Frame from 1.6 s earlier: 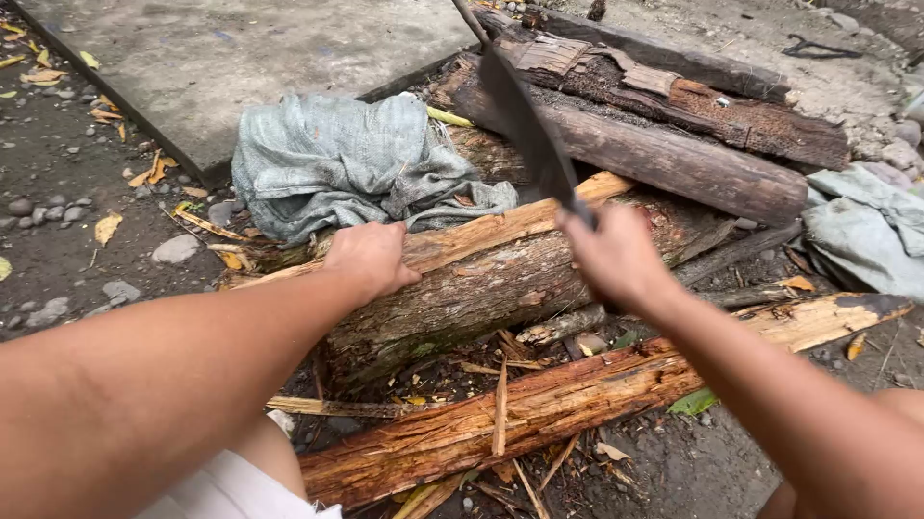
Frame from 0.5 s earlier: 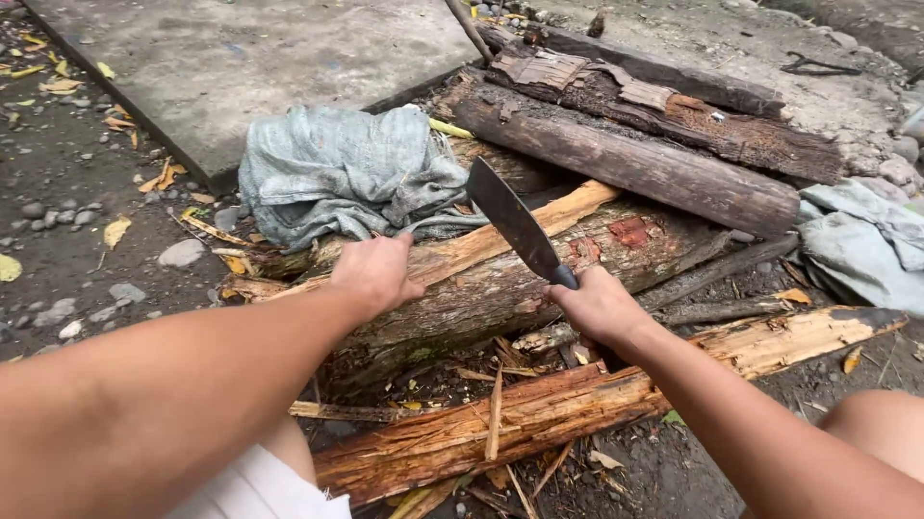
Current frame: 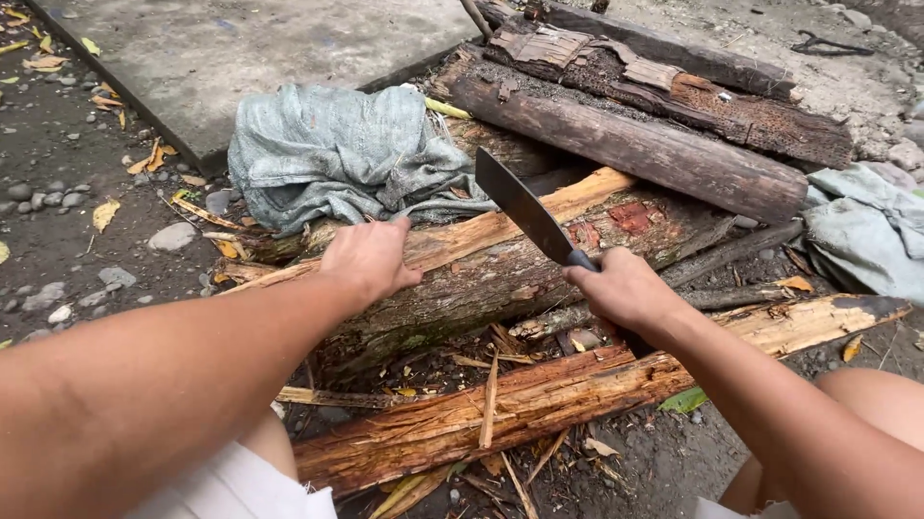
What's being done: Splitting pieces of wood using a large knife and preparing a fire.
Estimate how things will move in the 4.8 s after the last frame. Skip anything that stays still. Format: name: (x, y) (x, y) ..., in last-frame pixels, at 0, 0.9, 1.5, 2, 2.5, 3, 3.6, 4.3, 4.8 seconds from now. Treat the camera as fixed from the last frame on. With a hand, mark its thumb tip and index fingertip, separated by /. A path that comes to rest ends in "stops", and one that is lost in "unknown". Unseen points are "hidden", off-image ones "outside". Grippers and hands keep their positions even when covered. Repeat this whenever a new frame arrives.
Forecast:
large dark knife with black handle: (546, 234) (547, 235) outside (539, 229) (662, 56) (550, 236) outside (536, 243) (533, 237)
long pale tapered strip of wood: (440, 244) (444, 244) (441, 247) (444, 248) (441, 249) (441, 258) (444, 254) (451, 262) (426, 264)
left hand: (421, 280)/(391, 244) (421, 281)/(405, 238) (421, 282)/(402, 240) (427, 287)/(407, 246) (426, 288)/(406, 244) (428, 294)/(405, 252) (431, 298)/(402, 259) (438, 308)/(413, 259) (413, 304)/(398, 252)
right hand: (567, 273)/(596, 301) (556, 263)/(585, 297) outside/(610, 36) (545, 249)/(557, 276) outside (561, 278)/(580, 305) (567, 114)/(580, 147) (538, 279)/(558, 306) (537, 267)/(558, 294)

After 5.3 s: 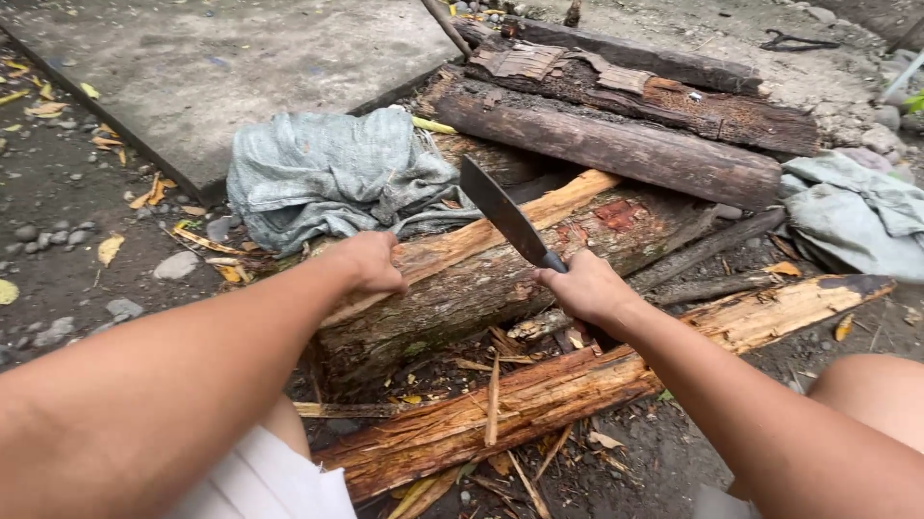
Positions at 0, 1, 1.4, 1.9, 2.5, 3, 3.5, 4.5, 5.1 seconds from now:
large dark knife with black handle: (531, 247) (537, 261) (575, 20) (523, 248) (624, 13) (555, 261) (671, 3) hidden (539, 215)
long pale tapered strip of wood: (427, 257) (428, 266) (428, 266) (431, 270) (432, 270) (440, 271) (437, 270) (435, 273) (434, 265)
left hand: (405, 290)/(390, 250) (402, 293)/(390, 283) (401, 293)/(394, 281) (410, 299)/(394, 282) (416, 304)/(398, 286) (429, 302)/(404, 281) (425, 306)/(401, 284) (427, 304)/(399, 279) (426, 301)/(400, 273)
right hand: (535, 272)/(566, 300) (537, 290)/(555, 322) (562, 43)/(567, 98) (549, 282)/(566, 295) outside (559, 295)/(580, 321) outside unknown

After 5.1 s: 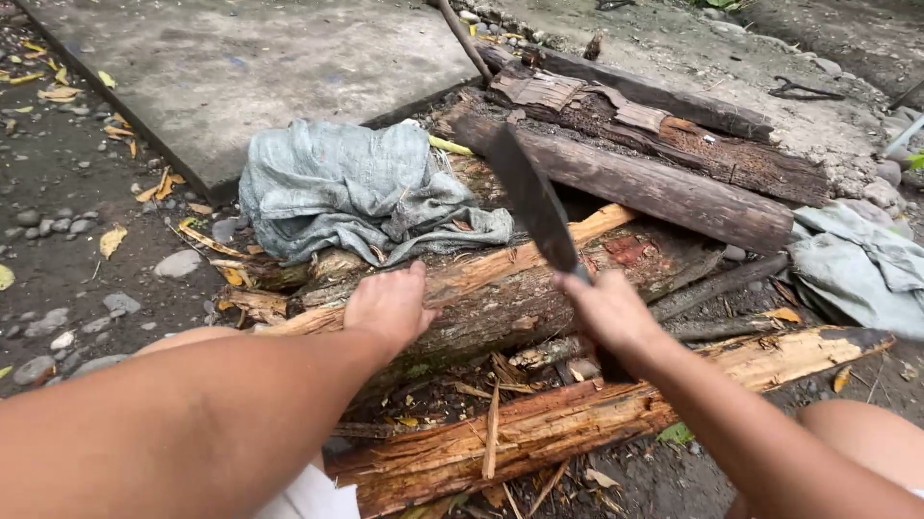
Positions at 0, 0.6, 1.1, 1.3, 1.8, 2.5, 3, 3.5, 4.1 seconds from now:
large dark knife with black handle: (556, 242) (555, 285) (550, 296) (550, 294) (567, 283) (522, 281) (482, 298) (450, 268) (659, 277)
long pale tapered strip of wood: (445, 283) (444, 289) (446, 286) (442, 289) (426, 283) (383, 304) (346, 307) (281, 276) (505, 285)
left hand: (435, 318)/(410, 288) (440, 323)/(412, 288) (429, 320)/(412, 293) (436, 322)/(411, 297) (415, 306)/(391, 282) (374, 352)/(329, 279) (264, 368)/(268, 305) (140, 308)/(189, 238) (444, 295)/(467, 257)
right hand: (564, 281)/(575, 308) (561, 334)/(575, 355) (556, 333)/(572, 351) (552, 327)/(570, 347) (566, 311)/(578, 330) (520, 312)/(538, 333) (484, 319)/(510, 336) (463, 294)/(508, 318) (652, 301)/(672, 334)

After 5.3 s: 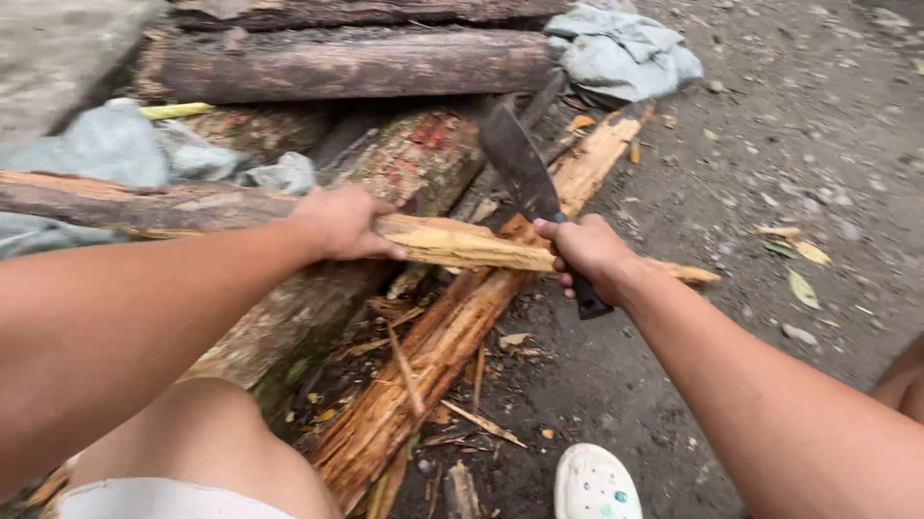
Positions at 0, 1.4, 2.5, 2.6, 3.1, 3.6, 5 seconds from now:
large dark knife with black handle: (539, 199) (560, 259) (723, 128) (558, 225) (558, 238) (553, 239) (540, 224)
long pale tapered strip of wood: (339, 226) (394, 202) (471, 212) (464, 204) (475, 210) (469, 210) (417, 221)
left hand: (399, 263)/(386, 214) (420, 236)/(412, 177) (470, 236)/(448, 208) (471, 234)/(448, 207) (473, 236)/(449, 211) (470, 237)/(446, 210) (426, 251)/(392, 223)
right hand: (538, 224)/(557, 250) (549, 302)/(560, 333) (640, 157)/(629, 184) (563, 245)/(575, 274) (538, 267)/(551, 294) (535, 268)/(549, 298) (540, 255)/(544, 287)

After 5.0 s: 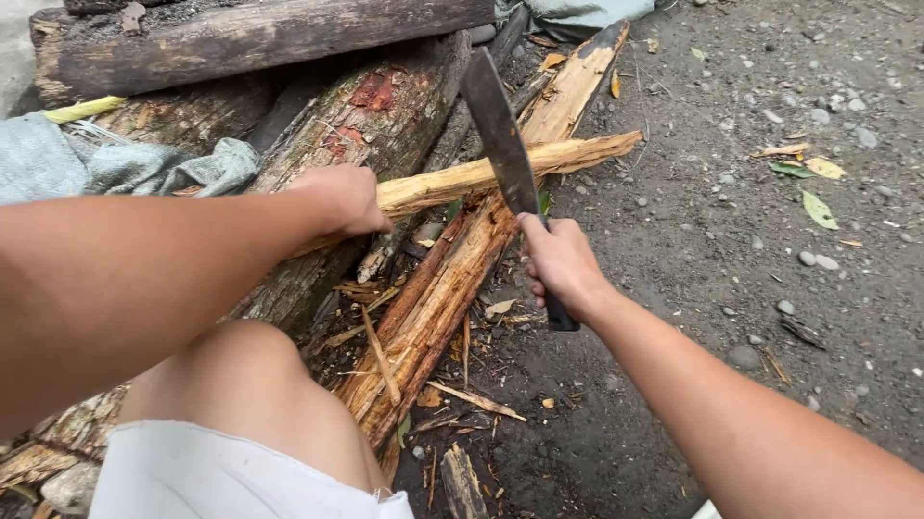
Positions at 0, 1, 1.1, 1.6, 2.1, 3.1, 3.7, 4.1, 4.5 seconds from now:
large dark knife with black handle: (517, 182) (486, 172) (490, 165) (496, 181) (481, 186) (490, 196) stops
long pale tapered strip of wood: (383, 198) (324, 189) (331, 180) (339, 186) (342, 180) stops
left hand: (396, 231)/(357, 205) (363, 215)/(322, 156) (363, 214)/(318, 156) (361, 213)/(310, 165) (364, 209)/(313, 162) (364, 208)/(318, 154) stops
right hand: (522, 217)/(530, 253) (496, 199)/(513, 234) (489, 199)/(507, 236) (494, 211)/(506, 249) (481, 223)/(499, 256) (493, 226)/(509, 263) stops

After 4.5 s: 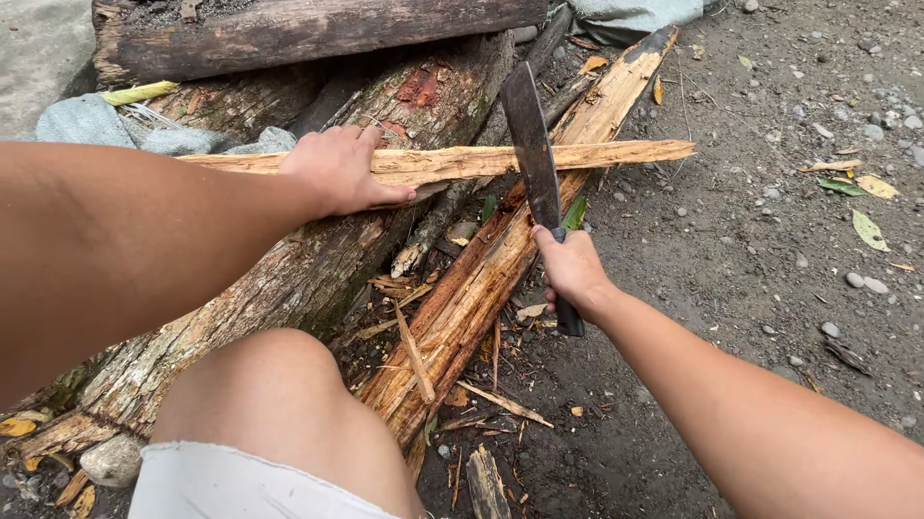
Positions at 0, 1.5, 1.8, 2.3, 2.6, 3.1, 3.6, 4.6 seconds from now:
large dark knife with black handle: (543, 193) (556, 182) (734, 161) hidden hidden hidden hidden hidden
long pale tapered strip of wood: (393, 167) (388, 165) (513, 202) outside outside hidden hidden hidden
left hand: (415, 196)/(368, 137) (395, 217)/(372, 139) (506, 268)/(454, 198) outside unknown
right hand: (538, 226)/(549, 261) (569, 220)/(583, 255) (716, 181)/(755, 207) unknown

